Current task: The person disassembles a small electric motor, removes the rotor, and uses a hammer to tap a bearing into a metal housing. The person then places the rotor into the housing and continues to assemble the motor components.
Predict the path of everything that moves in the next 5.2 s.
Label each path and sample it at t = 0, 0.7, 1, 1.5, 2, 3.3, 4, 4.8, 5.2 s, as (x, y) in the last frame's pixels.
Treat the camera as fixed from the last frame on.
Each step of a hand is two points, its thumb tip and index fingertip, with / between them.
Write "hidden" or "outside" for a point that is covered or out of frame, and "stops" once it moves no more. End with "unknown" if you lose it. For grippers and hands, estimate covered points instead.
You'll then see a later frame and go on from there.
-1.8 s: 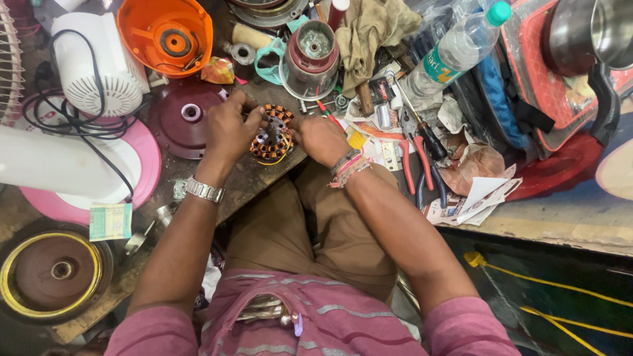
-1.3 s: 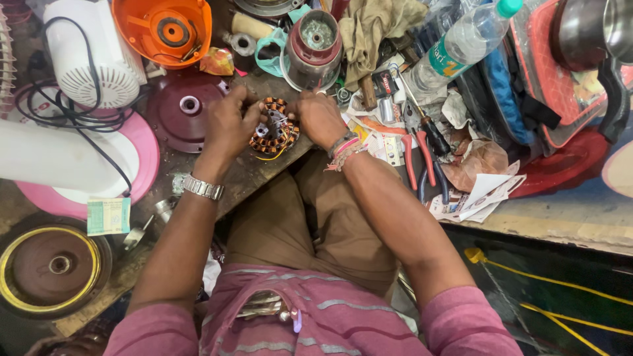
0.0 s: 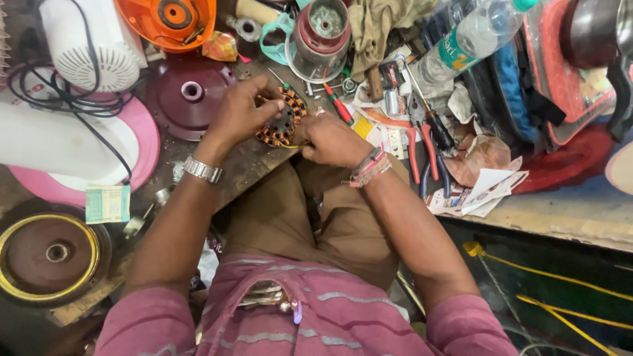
left hand: (281, 106)/(276, 101) (278, 104)/(278, 101) (286, 111)/(280, 105) (288, 113)/(286, 106) (288, 110)/(288, 103) (275, 132)/(272, 127) (278, 132)/(277, 127) (281, 137)/(280, 129) (281, 137)/(276, 129)
right hand: (306, 152)/(297, 144) (283, 124)/(286, 111) (285, 126)/(293, 115) (285, 118)/(290, 113) (282, 128)/(284, 114) (294, 130)/(301, 118) (294, 127)/(298, 122) (293, 134)/(295, 122) (293, 128)/(298, 118)

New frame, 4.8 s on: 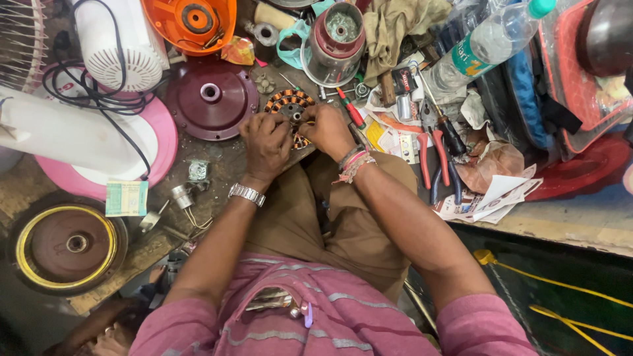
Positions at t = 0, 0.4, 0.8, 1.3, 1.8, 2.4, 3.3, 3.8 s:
left hand: (290, 135)/(289, 127) (290, 135)/(285, 127) (289, 131)/(283, 125) stops

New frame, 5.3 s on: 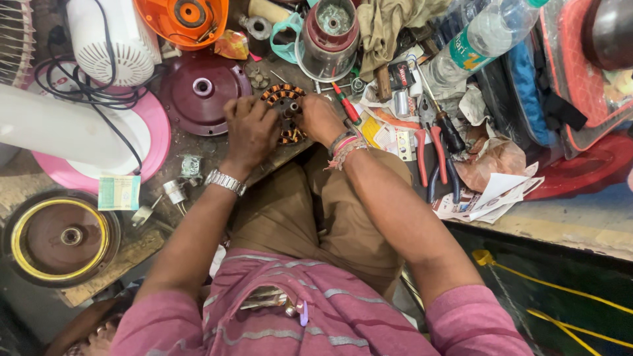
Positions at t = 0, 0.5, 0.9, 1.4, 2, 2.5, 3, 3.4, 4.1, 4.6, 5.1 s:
left hand: (278, 123)/(276, 115) (280, 123)/(281, 118) (282, 123)/(278, 122) (286, 123)/(278, 115) (283, 123)/(281, 119) (284, 119)/(282, 114) (277, 116)/(275, 115) (283, 116)/(283, 91) (294, 102)/(294, 97) (292, 105)/(296, 99) (291, 108)/(293, 102)

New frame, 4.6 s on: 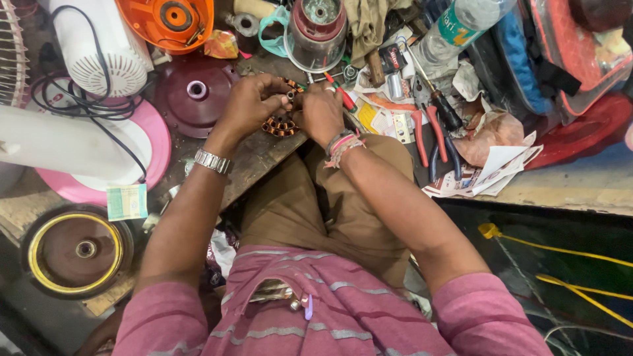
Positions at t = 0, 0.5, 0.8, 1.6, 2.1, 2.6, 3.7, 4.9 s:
left hand: (284, 98)/(288, 91) (284, 101)/(286, 95) (286, 99)/(288, 94) (285, 91)/(277, 89) (282, 90)/(275, 80) (284, 90)/(276, 82) (285, 81)/(274, 71) (286, 109)/(289, 93)

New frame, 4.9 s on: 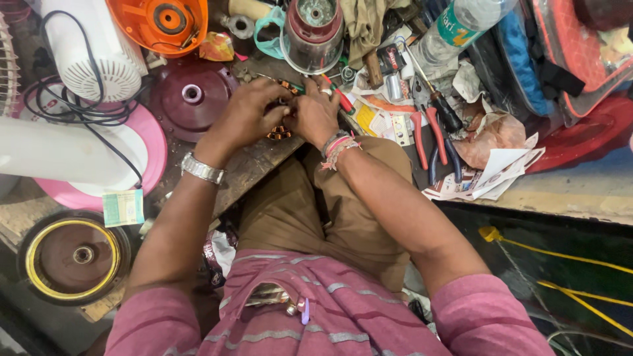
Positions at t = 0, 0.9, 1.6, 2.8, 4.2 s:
left hand: (286, 109)/(289, 93) (287, 93)/(278, 88) (288, 103)/(283, 96) (285, 98)/(283, 88) (280, 76)/(283, 74)
right hand: (289, 120)/(291, 106) (296, 128)/(296, 111) (287, 121)/(287, 104) (293, 111)/(288, 101) (296, 105)/(293, 84)

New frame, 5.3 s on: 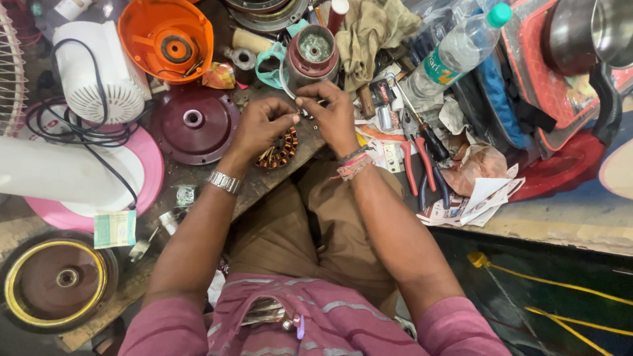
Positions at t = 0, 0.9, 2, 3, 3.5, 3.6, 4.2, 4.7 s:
copper-wound motor stator with shaft and yellow wire: (274, 143) (280, 148) (274, 145) (293, 156) (267, 162) (246, 173) (225, 198) (238, 199)
left hand: (297, 118)/(294, 118) (293, 119)/(293, 115) (281, 127)/(272, 115) (242, 130)/(243, 119) (237, 133)/(240, 124) (224, 150)/(224, 144) (224, 199)/(219, 188) (234, 217)/(240, 198)
right hand: (301, 101)/(302, 93) (389, 82)/(389, 82) (324, 116)/(329, 89) (305, 154)/(286, 130) (335, 141)/(305, 112) (339, 134)/(320, 105) (310, 134)/(315, 113) (335, 124)/(339, 108)

